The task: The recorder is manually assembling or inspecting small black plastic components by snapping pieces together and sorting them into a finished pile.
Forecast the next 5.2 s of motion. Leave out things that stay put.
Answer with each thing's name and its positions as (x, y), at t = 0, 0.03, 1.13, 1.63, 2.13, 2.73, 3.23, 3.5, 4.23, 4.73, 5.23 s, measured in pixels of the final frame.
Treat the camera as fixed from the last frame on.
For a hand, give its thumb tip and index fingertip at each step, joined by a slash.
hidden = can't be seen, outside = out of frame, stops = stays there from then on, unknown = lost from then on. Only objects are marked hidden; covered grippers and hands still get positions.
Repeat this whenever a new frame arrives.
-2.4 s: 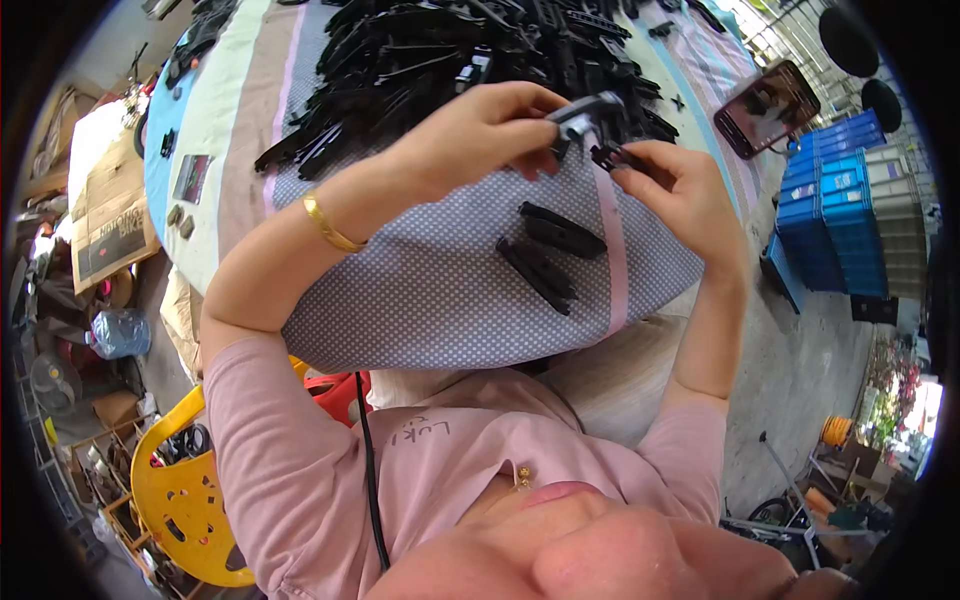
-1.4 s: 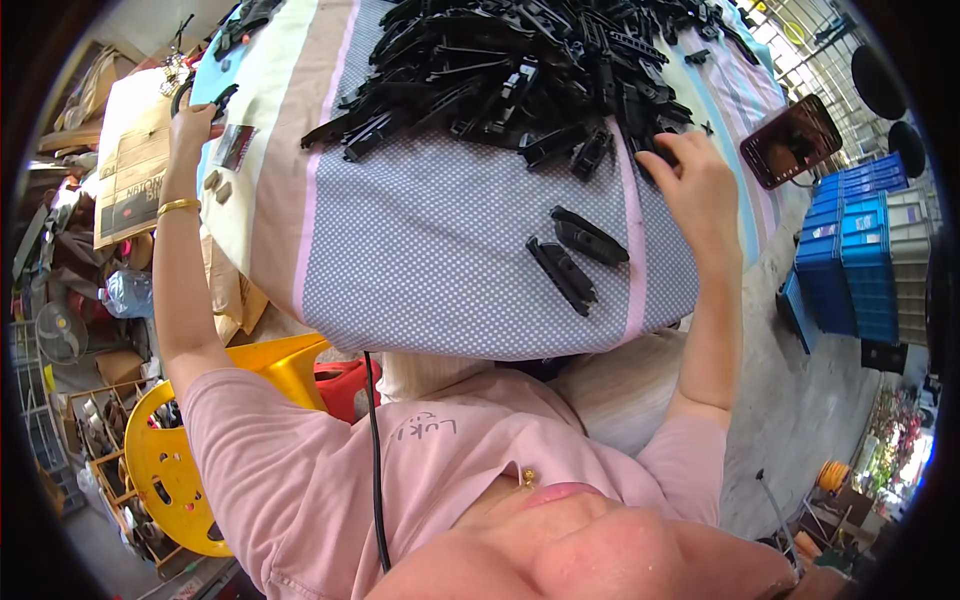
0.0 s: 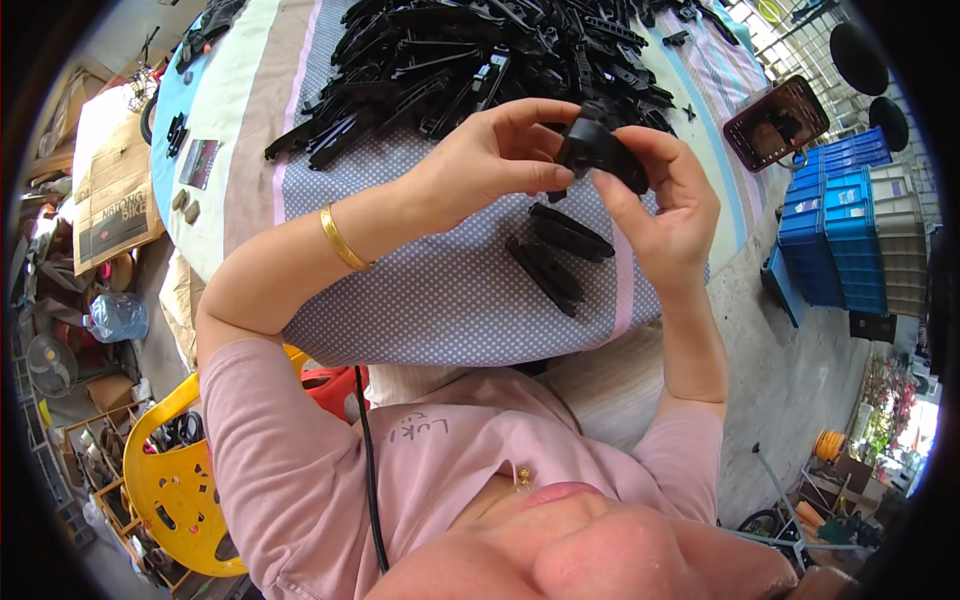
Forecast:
black ribbed plastic clip: (600, 150) (595, 150) (586, 169) (545, 257) stops
black plastic clip: hidden hidden hidden hidden (574, 173) (560, 157) (564, 146) (564, 163) (565, 205) (547, 222) (547, 222)
left hand: (566, 180)/(578, 130) (563, 181)/(575, 128) (562, 185)/(579, 140) (518, 161)/(528, 121) (516, 100)/(519, 83) (502, 124)/(536, 100) (545, 98)/(556, 123) (560, 150)/(562, 140) (554, 204)/(567, 157) (512, 105)/(495, 76) (551, 123)/(567, 135)
right hand: (594, 188)/(617, 141) (593, 187)/(615, 142) (584, 200)/(601, 160) (592, 194)/(589, 176) (590, 185)/(573, 148) (569, 194)/(565, 169) (590, 172)/(580, 129) (581, 174)/(577, 133) (575, 231)/(582, 195) (591, 176)/(589, 133) (580, 176)/(581, 125)

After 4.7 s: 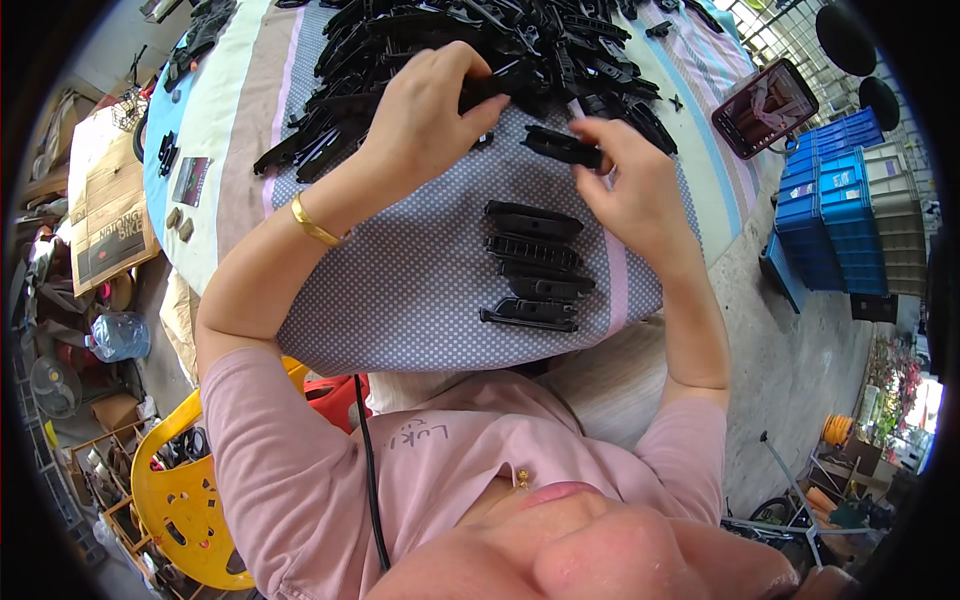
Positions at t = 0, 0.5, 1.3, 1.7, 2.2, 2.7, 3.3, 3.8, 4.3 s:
black plastic clip: (564, 147) (561, 155) (559, 154) (565, 152) (549, 180) stops
black plastic clip: hidden hidden hidden hidden (601, 122) (610, 119) (534, 155) (553, 156) (559, 150)
left hand: (496, 105)/(477, 78) (535, 121)/(552, 132) (540, 170)/(553, 126) (529, 171)/(554, 118) (456, 147)/(451, 126) (529, 116)/(513, 103) (531, 108)/(544, 150) (531, 187)/(565, 133) (474, 115)/(496, 66)
right hand: (579, 172)/(575, 129) (567, 173)/(564, 121) (563, 191)/(578, 126) (571, 185)/(582, 149) (593, 142)/(602, 115) (612, 139)/(613, 108) (562, 176)/(555, 139) (560, 195)/(566, 135) (568, 172)/(577, 145)

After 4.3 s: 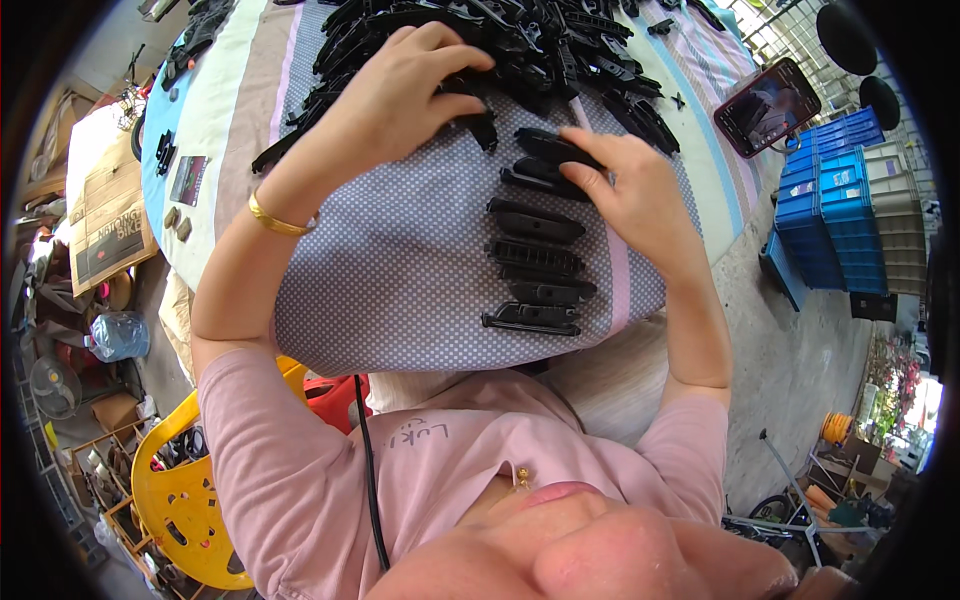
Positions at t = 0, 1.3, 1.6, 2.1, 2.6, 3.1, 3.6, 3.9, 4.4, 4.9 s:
black plastic clip: (558, 148) (539, 216) stops
black plastic clip: hidden (565, 154) (570, 148) (558, 145) (564, 156) (551, 196) stops
black plastic clip: hidden hidden hidden hidden hidden hidden (614, 125) (582, 129) (561, 138) (561, 152)
left hand: (472, 114)/(493, 63) (532, 154)/(544, 98) (542, 164)/(553, 121) (540, 160)/(544, 114) (541, 176)/(557, 126) (446, 110)/(456, 84) (468, 117)/(481, 96) (492, 101)/(515, 98) (529, 151)/(545, 94) (527, 162)/(557, 110)
right hand: (567, 170)/(575, 143) (605, 139)/(570, 121) (611, 138)/(569, 126) (571, 156)/(587, 111) (563, 188)/(578, 145) (590, 161)/(584, 140) (618, 130)/(615, 107) (609, 128)/(585, 107) (570, 151)/(570, 120) (561, 191)/(574, 135)

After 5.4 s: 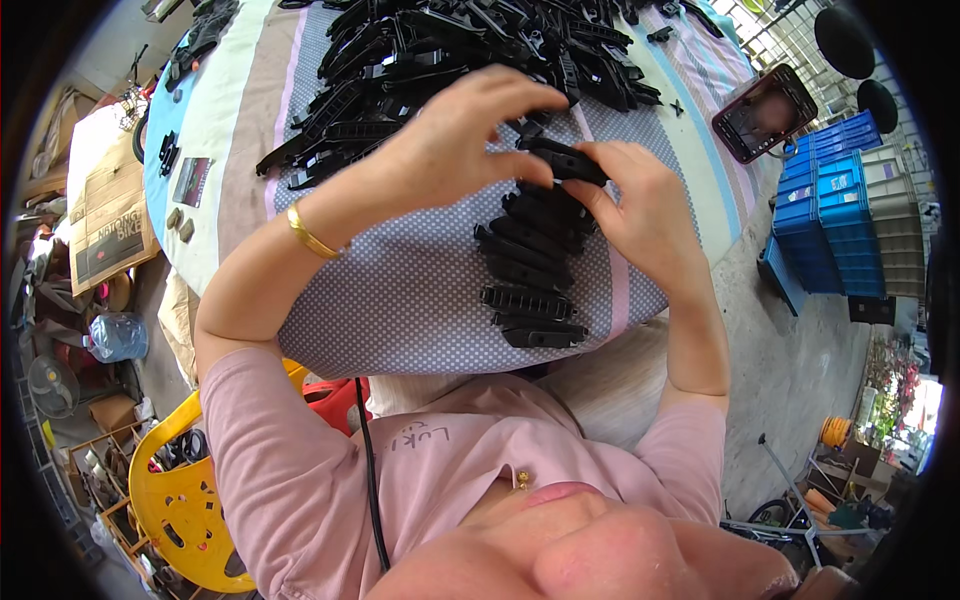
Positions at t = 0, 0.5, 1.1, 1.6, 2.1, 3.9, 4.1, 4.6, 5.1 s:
black plastic clip: (567, 160) (571, 184) stops
black plastic clip: hidden (443, 50) (488, 63) (509, 75) (507, 73) (555, 234) stops
black plastic clip: hidden hidden hidden hidden hidden (522, 120) (531, 96) (508, 68) (498, 62)
left hand: (533, 154)/(550, 102) (431, 63)/(419, 40) (501, 103)/(485, 65) (501, 115)/(494, 59) (498, 106)/(496, 46) (497, 126)/(504, 101) (513, 121)/(505, 90) (503, 93)/(503, 60) (492, 87)/(492, 42)
right hand: (576, 187)/(585, 155) (594, 126)/(592, 105) (595, 71)/(581, 24) (529, 84)/(527, 40) (522, 88)/(530, 58) (569, 100)/(581, 74) (578, 83)/(586, 63) (534, 75)/(516, 49) (526, 74)/(508, 57)

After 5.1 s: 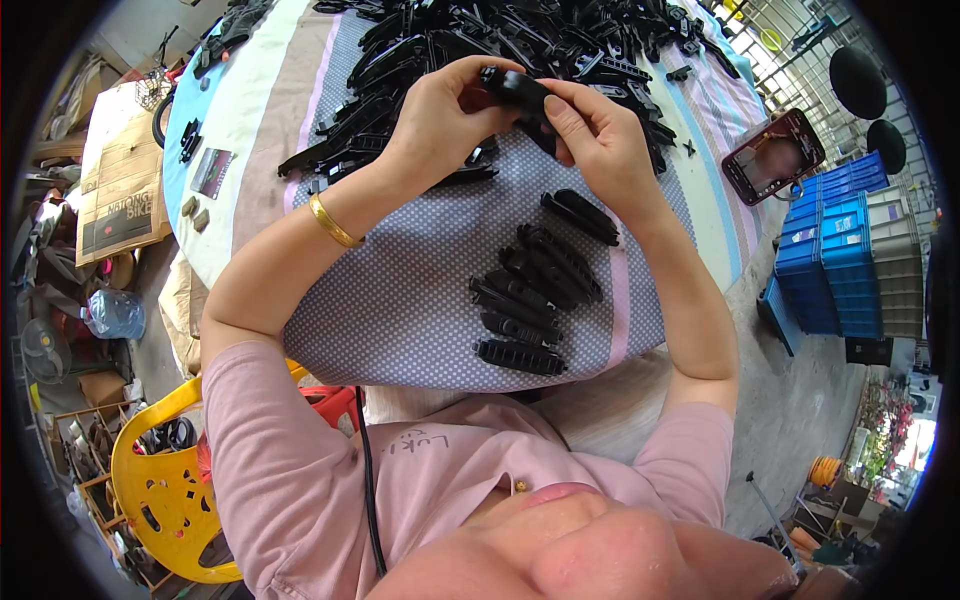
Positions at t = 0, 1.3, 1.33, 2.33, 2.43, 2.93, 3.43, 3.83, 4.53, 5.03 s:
black plastic clip: (521, 91) (568, 246) (570, 247) (586, 342) stops
black plastic clip: hidden hidden hidden (513, 120) (509, 119) (511, 120) (524, 133) (521, 141) (638, 289) (638, 289)
left hand: (514, 116)/(517, 71) (557, 270)/(593, 227) (556, 276)/(595, 231) (493, 81)/(513, 96) (486, 75)/(507, 93) (511, 159)/(516, 105) (497, 154)/(522, 105) (506, 159)/(519, 120) (458, 149)/(460, 130) (496, 81)/(495, 95)
right hand: (547, 106)/(532, 88) (630, 87)/(640, 81) (629, 94)/(643, 87) (534, 143)/(532, 113) (531, 141)/(532, 110) (527, 146)/(531, 116) (531, 161)/(529, 100) (535, 164)/(534, 116) (623, 126)/(619, 87) (553, 146)/(551, 97)

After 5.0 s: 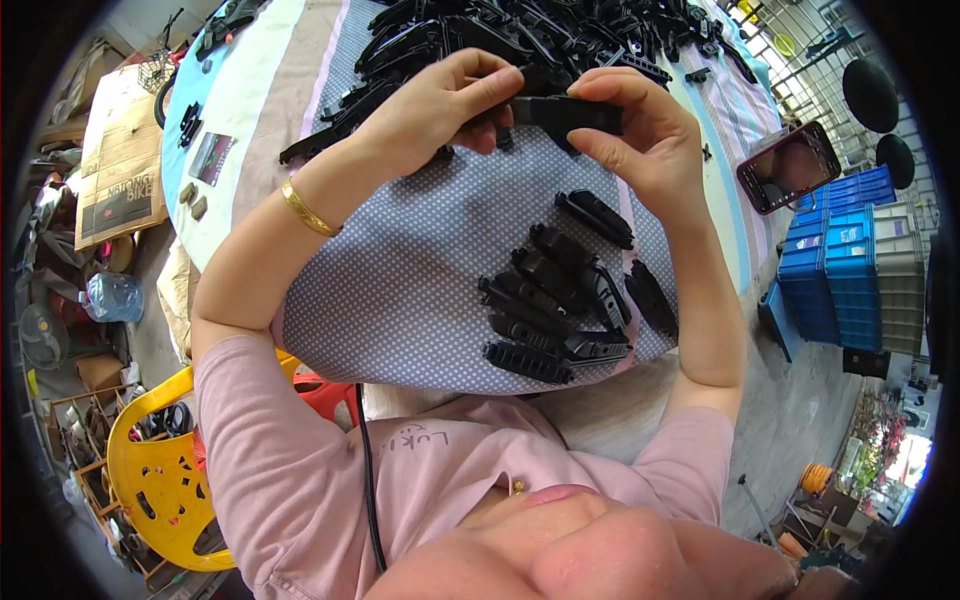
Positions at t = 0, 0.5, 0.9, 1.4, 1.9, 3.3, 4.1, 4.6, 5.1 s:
black plastic clip: (567, 115) (541, 103) (560, 112) (546, 113) (580, 219) (631, 336) stops
black plastic clip: hidden hidden hidden hidden hidden (544, 114) (549, 135) (571, 200) (584, 265)
left hand: (516, 73)/(512, 87) (517, 98)/(532, 75) (535, 120)/(533, 82) (521, 118)/(525, 81) (555, 225)/(567, 192) (519, 97)/(540, 102) (525, 147)/(550, 107) (558, 227)/(583, 182) (518, 149)/(516, 85)
right hand: (574, 146)/(575, 94) (553, 134)/(558, 92) (558, 129)/(566, 88) (549, 156)/(559, 99) (649, 91)/(631, 72) (567, 127)/(564, 105) (545, 174)/(548, 115) (652, 90)/(633, 64) (674, 109)/(677, 91)

